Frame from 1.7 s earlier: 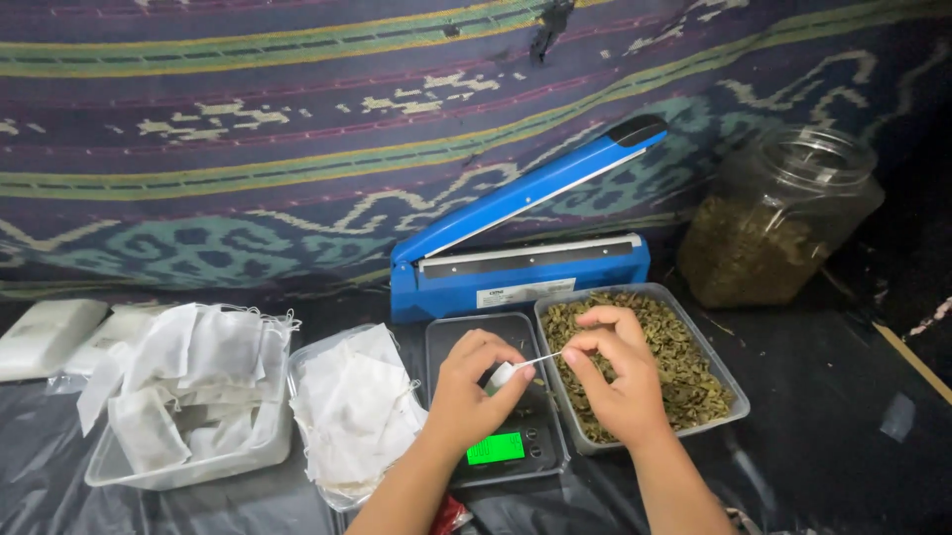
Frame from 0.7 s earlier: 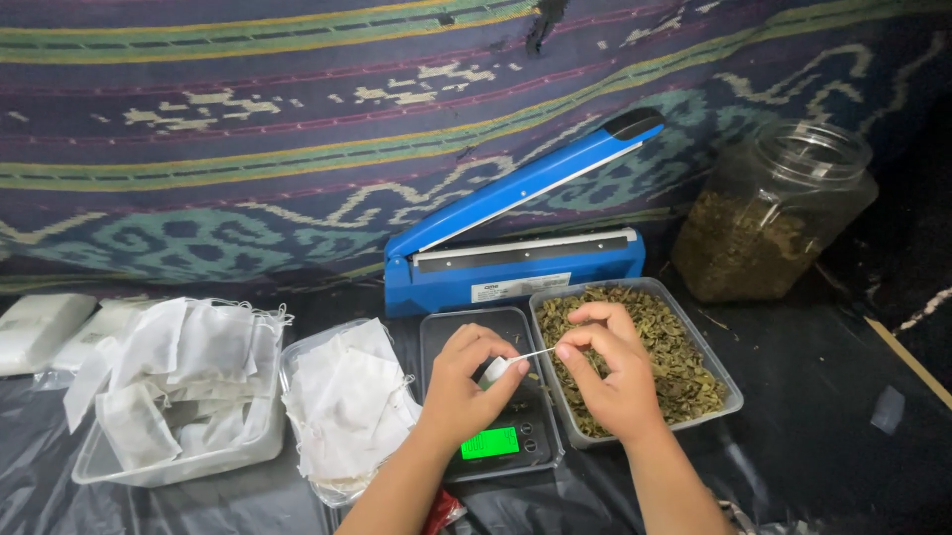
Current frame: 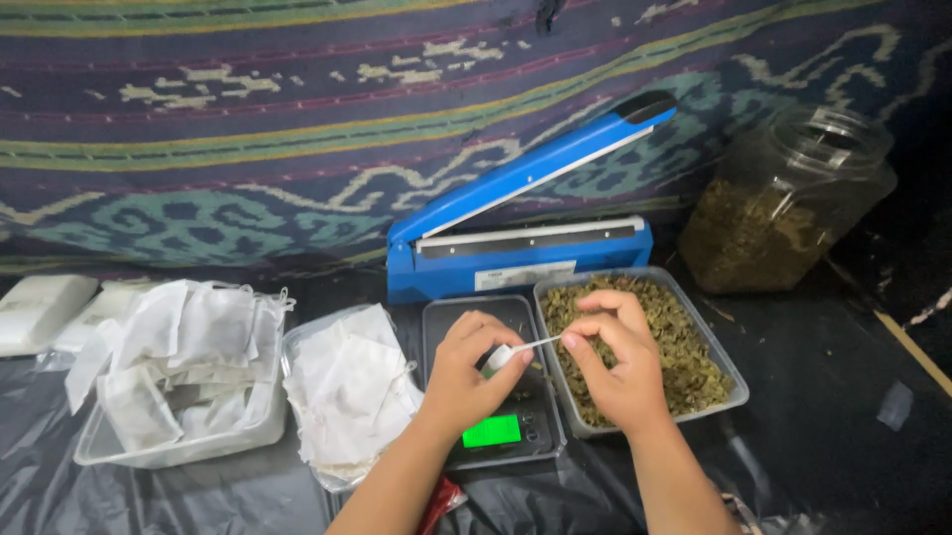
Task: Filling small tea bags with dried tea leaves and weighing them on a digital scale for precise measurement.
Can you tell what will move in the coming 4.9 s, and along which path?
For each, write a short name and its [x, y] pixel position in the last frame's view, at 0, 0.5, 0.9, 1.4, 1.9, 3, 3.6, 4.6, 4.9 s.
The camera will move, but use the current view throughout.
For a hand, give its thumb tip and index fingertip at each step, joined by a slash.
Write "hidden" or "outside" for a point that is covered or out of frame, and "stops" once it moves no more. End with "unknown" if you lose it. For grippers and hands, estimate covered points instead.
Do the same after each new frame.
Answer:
white drawstring tea bag: [501, 358] [502, 350] [522, 366] [533, 352] [526, 344] [486, 314] stops
left hand: [530, 351]/[523, 349] [512, 332]/[515, 328] [519, 343]/[526, 341] [535, 363]/[528, 318] [526, 346]/[517, 343] [492, 323]/[480, 313] [502, 326]/[494, 318] [488, 319]/[486, 317] [487, 319]/[482, 309]
right hand: [572, 325]/[567, 339] [572, 320]/[571, 327] [541, 341]/[546, 346] [560, 331]/[560, 339] [543, 341]/[549, 342] [545, 340]/[544, 340] [543, 343]/[542, 345] stops

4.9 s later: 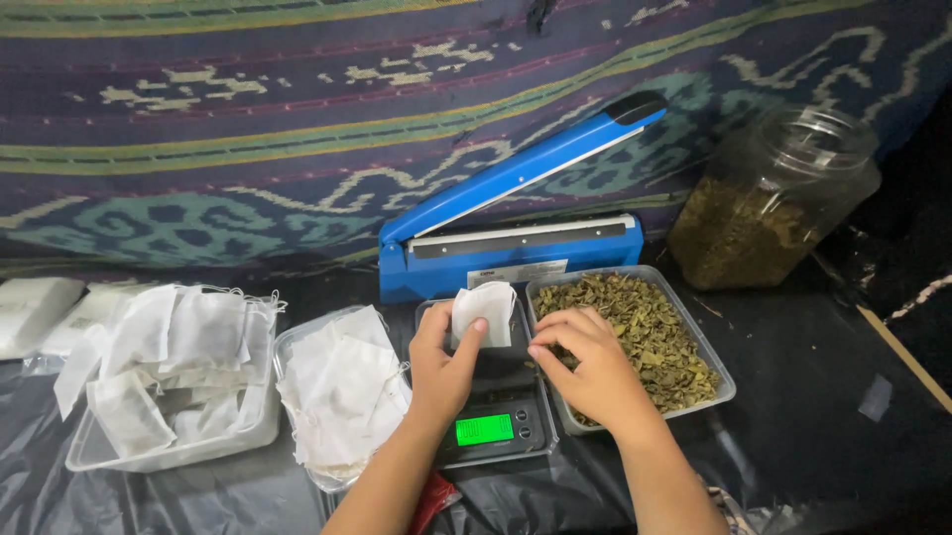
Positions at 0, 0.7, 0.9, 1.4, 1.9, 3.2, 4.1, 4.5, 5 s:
white drawstring tea bag: [483, 315] [515, 366] [501, 354] [497, 360] [497, 369] [493, 318] [177, 393] stops
left hand: [481, 322]/[475, 311] [532, 360]/[531, 335] [507, 336]/[509, 330] [530, 362]/[523, 337] [514, 346]/[515, 341] [491, 321]/[486, 316] [165, 387]/[126, 393] [263, 386]/[269, 373] [367, 394]/[357, 373]
right hand: [537, 346]/[533, 349] [529, 344]/[530, 346] [540, 336]/[534, 340] [538, 340]/[533, 346] [515, 367]/[526, 350] [543, 330]/[542, 333] [535, 347]/[535, 350] stops

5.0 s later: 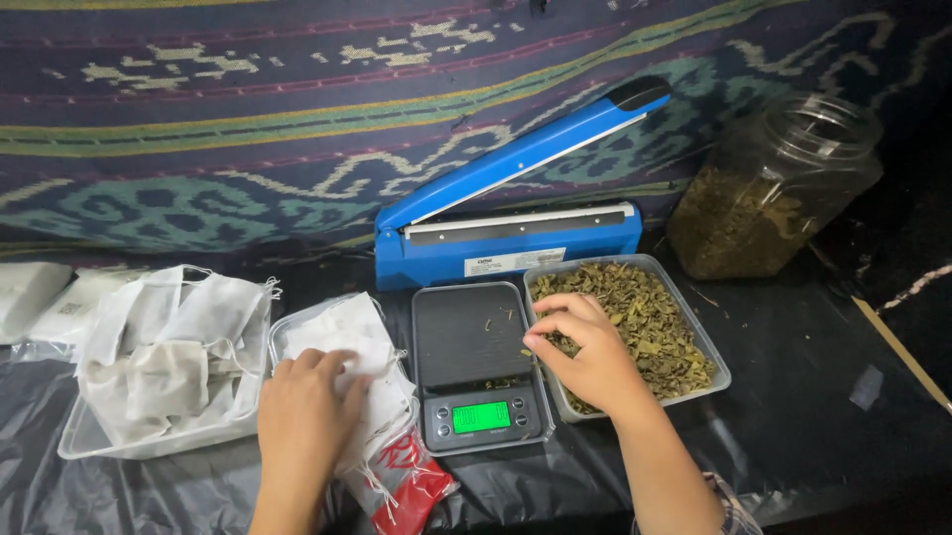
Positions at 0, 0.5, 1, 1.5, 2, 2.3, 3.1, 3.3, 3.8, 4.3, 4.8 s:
white drawstring tea bag: [345, 364] [484, 339] [524, 327] [516, 349] [510, 348] [511, 343] [510, 341] [514, 338] stops
left hand: [363, 381]/[353, 360] [464, 341]/[477, 326] [524, 334]/[523, 337] [526, 350]/[527, 320] [523, 353]/[518, 348] [523, 351]/[517, 345] [516, 343]/[514, 340] [509, 335]/[515, 338] [521, 347]/[515, 344] [525, 353]/[520, 347] [524, 354]/[523, 346]
right hand: [531, 340]/[530, 340] [518, 355]/[521, 336] [542, 321]/[557, 331] [543, 327]/[539, 322] [540, 331]/[533, 318] [537, 334]/[534, 313] [576, 354]/[580, 346] [579, 340]/[578, 346] [582, 318]/[577, 319] [533, 329]/[529, 329] [527, 346]/[523, 341]

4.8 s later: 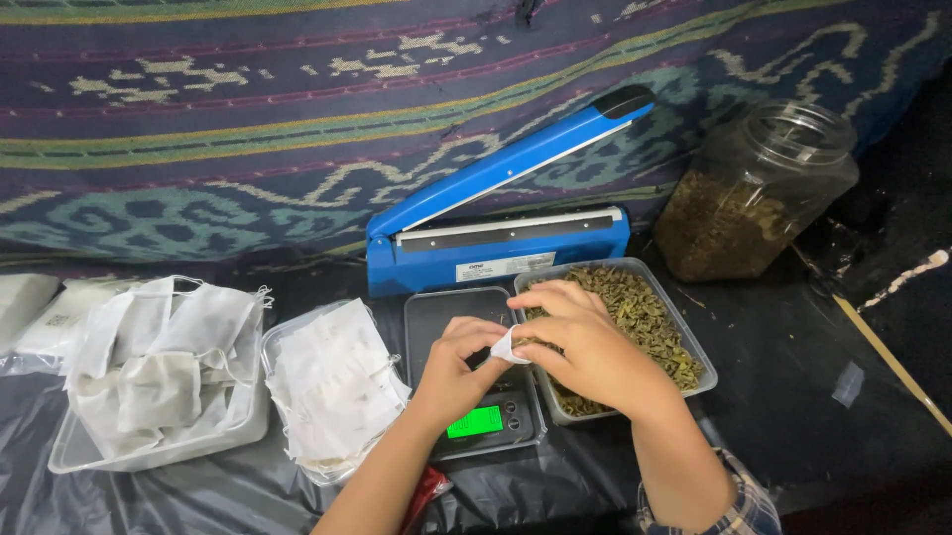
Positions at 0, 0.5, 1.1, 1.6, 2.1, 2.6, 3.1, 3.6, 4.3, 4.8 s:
white drawstring tea bag: [509, 348] [510, 348] [509, 349] [513, 351] [514, 349] [507, 343] [493, 342] [487, 325] [492, 328] [494, 340]
left hand: [515, 359]/[513, 351] [513, 359]/[514, 351] [513, 358]/[512, 352] [515, 361]/[515, 352] [515, 360]/[517, 353] [514, 354]/[513, 347] [516, 352]/[507, 343] [490, 336]/[495, 328] [499, 343]/[497, 331] [507, 349]/[504, 342]
right hand: [517, 351]/[513, 346] [518, 345]/[512, 344] [526, 334]/[519, 333] [524, 360]/[516, 348] [530, 348]/[523, 344] [524, 337]/[520, 343] [514, 334]/[505, 331] [560, 342]/[561, 333] [555, 328]/[554, 326] [521, 330]/[513, 323]

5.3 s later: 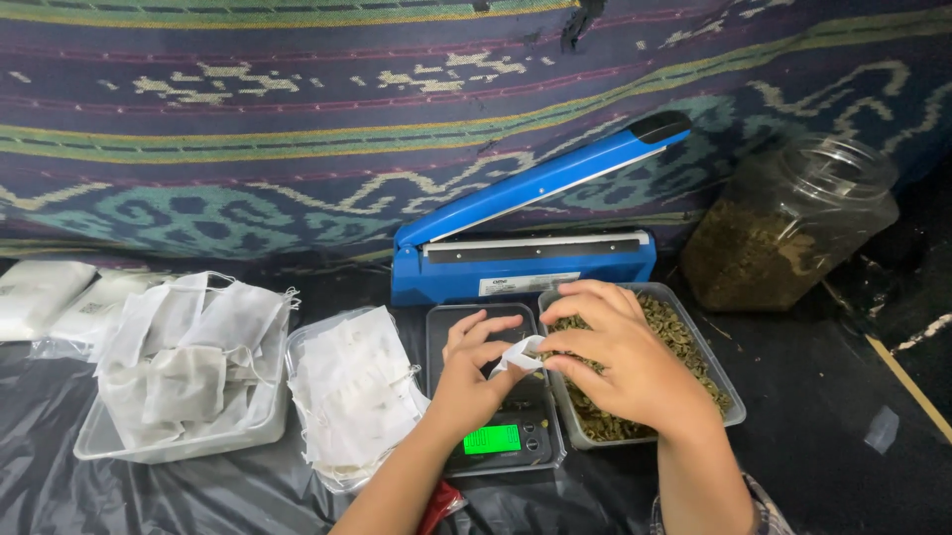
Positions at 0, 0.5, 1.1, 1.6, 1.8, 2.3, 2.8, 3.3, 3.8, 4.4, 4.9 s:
white drawstring tea bag: [518, 358] [526, 357] [523, 355] [534, 332] [534, 334] [531, 339] [527, 345] [523, 336] [508, 330] stops
clear tray of empty tea bags: [357, 397] [357, 397] [357, 397] [357, 397] [359, 398] [373, 389] stops
left hand: [527, 365]/[529, 361] [533, 373]/[530, 369] [535, 371]/[534, 361] [471, 343]/[469, 326] [394, 380]/[360, 358] [417, 400]/[392, 366] [506, 379]/[493, 323] [529, 357]/[522, 340] [517, 345]/[510, 326] stops
right hand: [548, 361]/[541, 353] [549, 341]/[542, 342] [540, 351]/[536, 349] [559, 324]/[551, 328] [559, 332]/[553, 325] [555, 336]/[550, 332] [548, 336]/[545, 338] [552, 336]/[542, 329] [554, 361]/[547, 348] [553, 388]/[546, 377] [543, 370]/[548, 372]

